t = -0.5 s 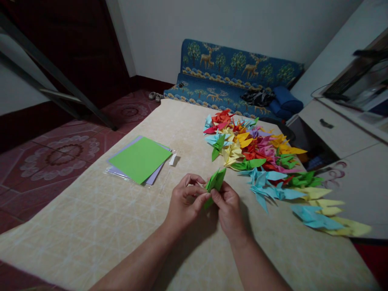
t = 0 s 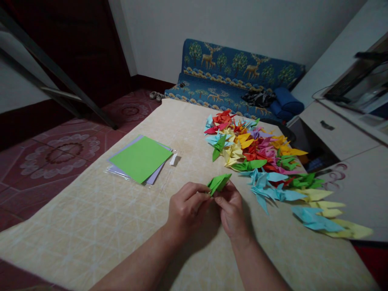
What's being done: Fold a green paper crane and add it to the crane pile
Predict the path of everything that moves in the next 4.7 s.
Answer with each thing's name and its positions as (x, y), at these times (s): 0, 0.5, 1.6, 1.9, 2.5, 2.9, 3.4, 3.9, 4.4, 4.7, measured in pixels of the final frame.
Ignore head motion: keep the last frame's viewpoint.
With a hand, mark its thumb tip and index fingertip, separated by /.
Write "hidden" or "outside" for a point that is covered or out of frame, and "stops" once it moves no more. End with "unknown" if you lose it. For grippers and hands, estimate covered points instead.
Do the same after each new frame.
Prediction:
partly folded green paper crane: (218, 184) (218, 185) (217, 189) (217, 190) (219, 198) (222, 198) (208, 188) (208, 188) (210, 187) (207, 188)
left hand: (208, 198)/(212, 200) (210, 197)/(213, 200) (212, 194)/(209, 192) (208, 195)/(209, 194) (203, 194)/(209, 194) (205, 195)/(209, 196) (206, 189)/(201, 190) (209, 190)/(202, 191) (211, 191)/(208, 187) (209, 188)/(205, 189)
right hand: (212, 193)/(215, 187) (214, 193)/(213, 188) (213, 192)/(211, 185) (216, 195)/(213, 187) (215, 200)/(215, 194) (212, 199)/(211, 191) (217, 195)/(214, 183) (211, 195)/(212, 183) (210, 193)/(212, 187) (214, 192)/(212, 188)

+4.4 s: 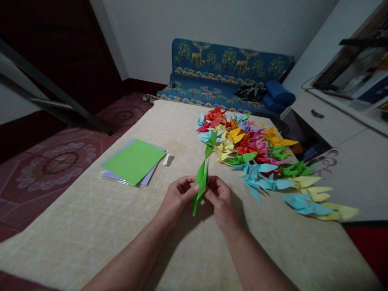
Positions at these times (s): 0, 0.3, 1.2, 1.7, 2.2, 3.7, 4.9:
partly folded green paper crane: (201, 183) (199, 184) (198, 184) (200, 186) (198, 187) (204, 198) (208, 196)
left hand: (202, 186)/(199, 183) (199, 184)/(197, 185) (202, 185)/(196, 186) (203, 186)/(203, 184) (201, 185)/(197, 189) (206, 184)/(205, 194) (202, 192)/(210, 187)
right hand: (201, 188)/(204, 182) (205, 187)/(204, 183) (204, 187)/(205, 186) (205, 185)/(205, 190) (200, 188)/(200, 189) (203, 184)/(205, 190) (208, 184)/(212, 181)

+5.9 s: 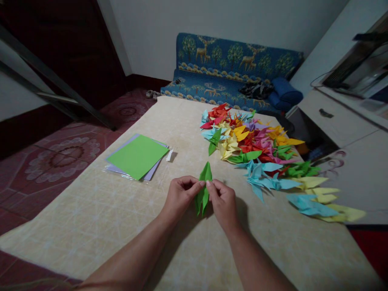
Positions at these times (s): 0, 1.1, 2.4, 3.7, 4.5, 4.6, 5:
left hand: (207, 182)/(203, 189) (209, 185)/(206, 187) (207, 187)/(203, 184) (205, 185)/(202, 181) (204, 186)/(199, 183) (203, 186)/(198, 183) (200, 182)/(197, 179)
right hand: (208, 183)/(211, 196) (208, 183)/(208, 188) (205, 185)/(206, 180) (209, 187)/(202, 187) (209, 188)/(202, 191) (208, 189)/(201, 191) (209, 187)/(205, 184)

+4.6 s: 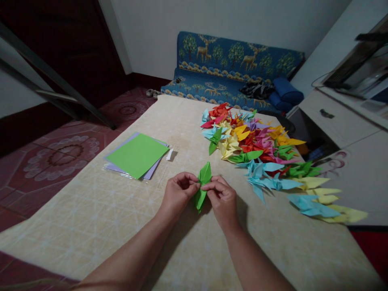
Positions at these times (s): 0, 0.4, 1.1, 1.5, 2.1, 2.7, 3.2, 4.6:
partly folded green paper crane: (203, 185) (200, 184) (207, 191) (209, 189) (204, 182) (199, 193) (201, 195) (203, 192)
left hand: (204, 185)/(199, 183) (201, 181)/(197, 179) (206, 187)/(210, 187) (211, 191)/(211, 188) (207, 185)/(204, 178) (203, 182)/(201, 181) (201, 183)/(200, 182) (205, 183)/(204, 179)
right hand: (209, 188)/(202, 191) (210, 186)/(206, 183) (210, 182)/(209, 182) (208, 182)/(211, 184) (203, 184)/(208, 180) (210, 187)/(201, 189) (211, 190)/(202, 195) (206, 185)/(208, 185)

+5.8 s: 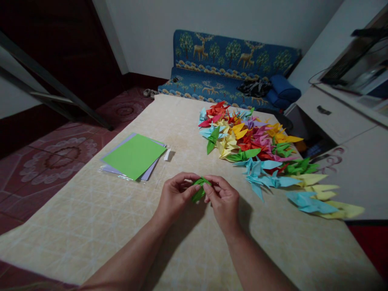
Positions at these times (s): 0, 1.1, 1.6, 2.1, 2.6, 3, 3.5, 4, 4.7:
partly folded green paper crane: (200, 188) (199, 195) (199, 193) (198, 190) (195, 193) (195, 190) (200, 192) (196, 197) (202, 187)
left hand: (205, 186)/(200, 181) (200, 186)/(200, 188) (201, 185)/(203, 185) (198, 182)/(201, 181) (198, 182)/(200, 182) (197, 180)/(199, 180) (199, 183)/(198, 182) (199, 184)/(194, 185) (208, 192)/(205, 187)
right hand: (205, 184)/(204, 179) (205, 185)/(200, 185) (206, 184)/(208, 184) (204, 184)/(209, 181) (201, 184)/(207, 185) (201, 184)/(204, 187) (206, 184)/(208, 186) (202, 187)/(207, 185) (207, 182)/(210, 187)

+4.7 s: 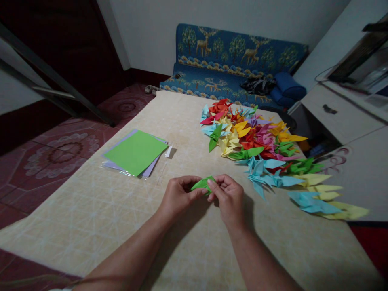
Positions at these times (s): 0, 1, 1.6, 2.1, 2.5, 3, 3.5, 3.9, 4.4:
partly folded green paper crane: (204, 185) (202, 178) (207, 178) (210, 193) (208, 184) (204, 176) (204, 176) (206, 174) (207, 175)
left hand: (209, 190)/(206, 185) (204, 180)/(200, 181) (212, 190)/(205, 191) (214, 198)/(203, 202) (210, 189)/(204, 198) (205, 183)/(195, 177) (205, 183)/(195, 176) (204, 181)/(199, 181) (203, 183)/(203, 181)
right hand: (208, 180)/(212, 185) (202, 187)/(203, 192) (208, 179)/(210, 192) (208, 179)/(211, 192) (222, 173)/(214, 184) (209, 179)/(212, 177) (207, 182)/(211, 182) stops

